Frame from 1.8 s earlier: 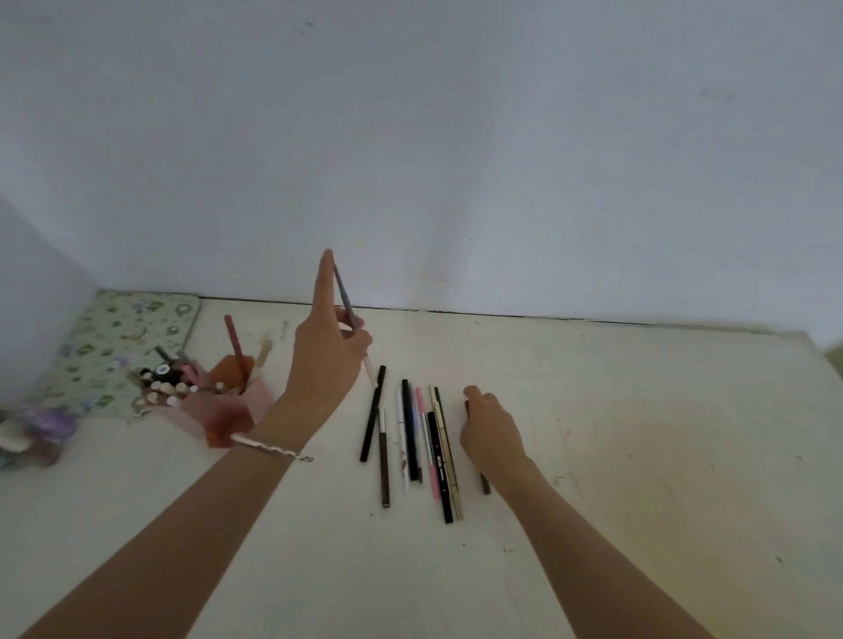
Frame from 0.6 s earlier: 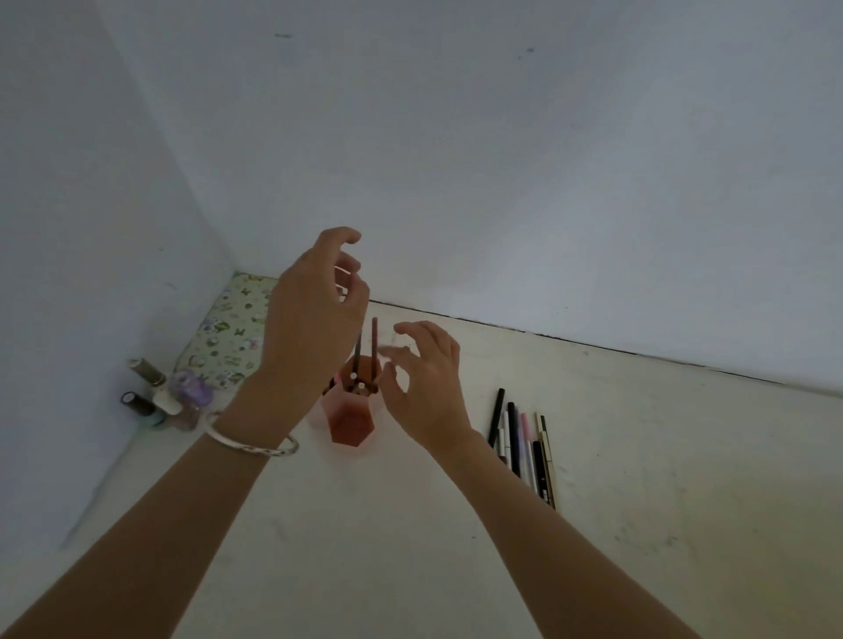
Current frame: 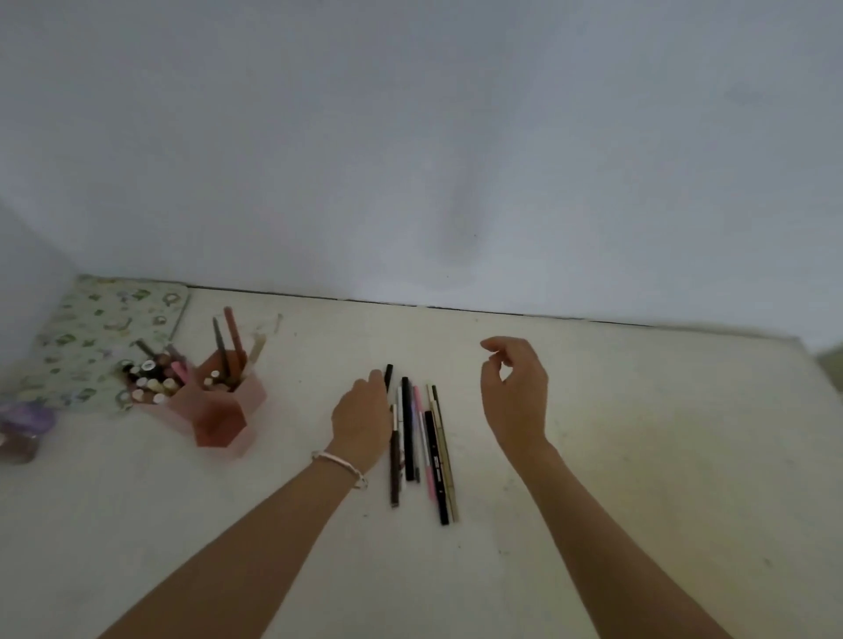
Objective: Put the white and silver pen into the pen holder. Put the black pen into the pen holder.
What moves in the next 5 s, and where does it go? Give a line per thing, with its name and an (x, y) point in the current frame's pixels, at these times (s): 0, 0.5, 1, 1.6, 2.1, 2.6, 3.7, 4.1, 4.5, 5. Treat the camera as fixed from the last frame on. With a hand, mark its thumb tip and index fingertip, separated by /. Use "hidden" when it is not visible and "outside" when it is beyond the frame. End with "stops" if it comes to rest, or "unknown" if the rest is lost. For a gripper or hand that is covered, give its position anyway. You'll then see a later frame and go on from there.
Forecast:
plain black pen: (386, 382) (377, 323) (351, 321) (205, 362) hidden hidden hidden hidden hidden hidden
thin dark green pencil: (441, 428) (435, 402) (444, 409) (271, 310) (215, 357) hidden hidden hidden hidden hidden
brown pen with silver cap: (394, 458) (394, 458) (394, 458) (394, 458) (394, 458) (371, 476) (162, 288) hidden hidden hidden
slim pale gold pen: (444, 452) (444, 452) (444, 452) (444, 452) (444, 452) (444, 452) (333, 276) (219, 319) hidden hidden
white and silver pen: (400, 435) (400, 435) (400, 435) (400, 435) (400, 435) (400, 435) (400, 435) (399, 443) (397, 451) (395, 461)
left hand: (383, 407)/(378, 389) (382, 323)/(357, 239) (355, 312)/(341, 239) (208, 322)/(203, 323) (194, 277)/(204, 250) (379, 419)/(366, 399) (155, 244)/(147, 223) (193, 321)/(199, 289) (184, 266)/(196, 232) (391, 420)/(380, 404)
right hand: (496, 363)/(483, 344) (444, 415)/(439, 415) (448, 381)/(454, 363) (306, 284)/(326, 256) (295, 308)/(296, 291) (505, 359)/(491, 347) (368, 217)/(377, 169) (278, 286)/(275, 264) (277, 349)/(267, 319) (493, 374)/(474, 354)

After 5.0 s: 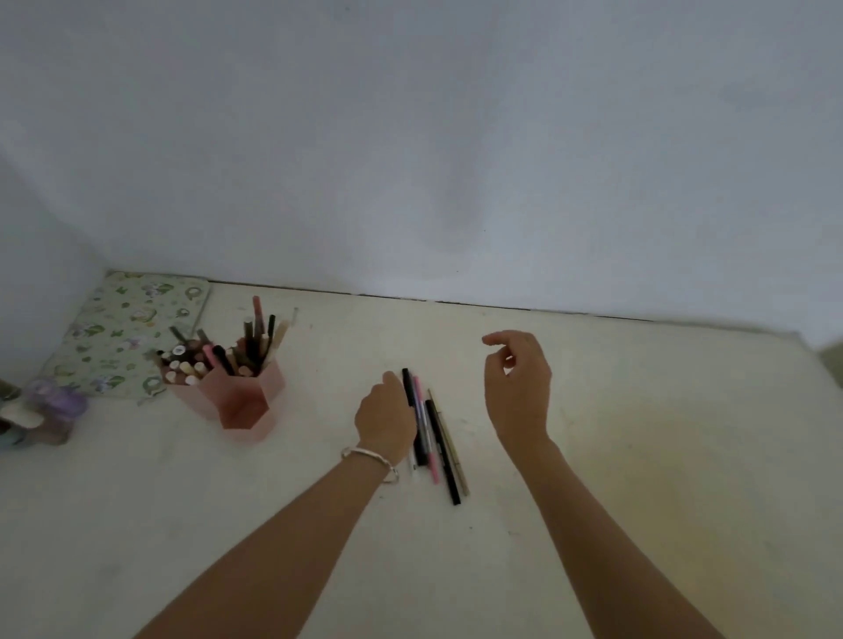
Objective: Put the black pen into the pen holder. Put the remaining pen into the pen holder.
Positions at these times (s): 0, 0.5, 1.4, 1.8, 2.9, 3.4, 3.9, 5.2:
white and silver pen: (408, 445) (402, 388) (194, 247) hidden hidden hidden hidden hidden
gold pen: (449, 443) (449, 443) (406, 268) (267, 299) hidden hidden hidden hidden
thick black pen: (414, 418) (414, 418) (414, 418) (414, 418) (414, 418) (367, 304) (208, 299) hidden
black pen with white lettering: (443, 452) (443, 452) (443, 452) (443, 452) (443, 452) (453, 377) (314, 258) hidden
lavender spoolie brush: (422, 420) (422, 420) (422, 420) (422, 420) (422, 420) (422, 420) hidden (419, 395)
left hand: (404, 408)/(393, 392) (399, 371)/(386, 347) (190, 219)/(182, 189) (203, 274)/(214, 261) (411, 396)/(388, 378) (360, 295)/(340, 231) (217, 298)/(218, 257) (419, 404)/(405, 390)
right hand: (503, 361)/(485, 341) (468, 403)/(456, 391) (439, 231)/(459, 211) (292, 272)/(306, 252) (509, 392)/(494, 385) (463, 397)/(448, 351) (335, 265)/(366, 202) (521, 355)/(503, 327)

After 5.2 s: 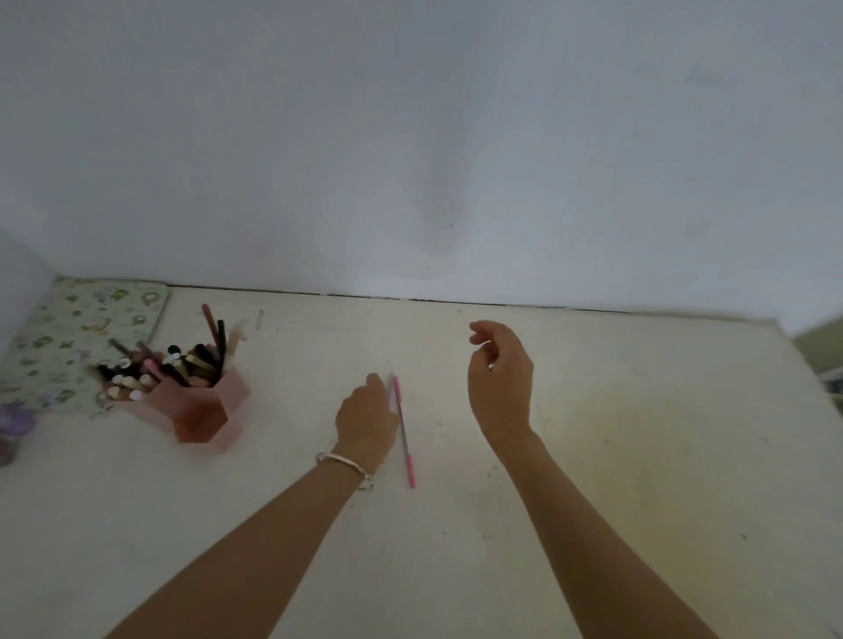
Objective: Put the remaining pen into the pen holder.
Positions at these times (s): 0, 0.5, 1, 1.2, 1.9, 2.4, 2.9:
pink hexagonal pen holder: (190, 406) (190, 406) (190, 406) (190, 406) (190, 406) (190, 403) (185, 314)
lavender spoolie brush: (390, 398) (374, 329) (115, 248) (154, 299) hidden hidden hidden
pink and silver pen: (403, 432) (414, 463) (242, 233) (229, 253) hidden hidden hidden
left hand: (391, 407)/(376, 393) (385, 313)/(366, 243) (136, 242)/(88, 176) (173, 293)/(160, 249) (97, 192)/(110, 180) (163, 416)/(159, 330) (155, 310)/(136, 273)
right hand: (491, 356)/(472, 326) (418, 407)/(428, 371) (293, 222)/(322, 161) (280, 245)/(305, 188) (212, 344)/(208, 333) (191, 461)/(239, 417) (193, 352)/(215, 340)

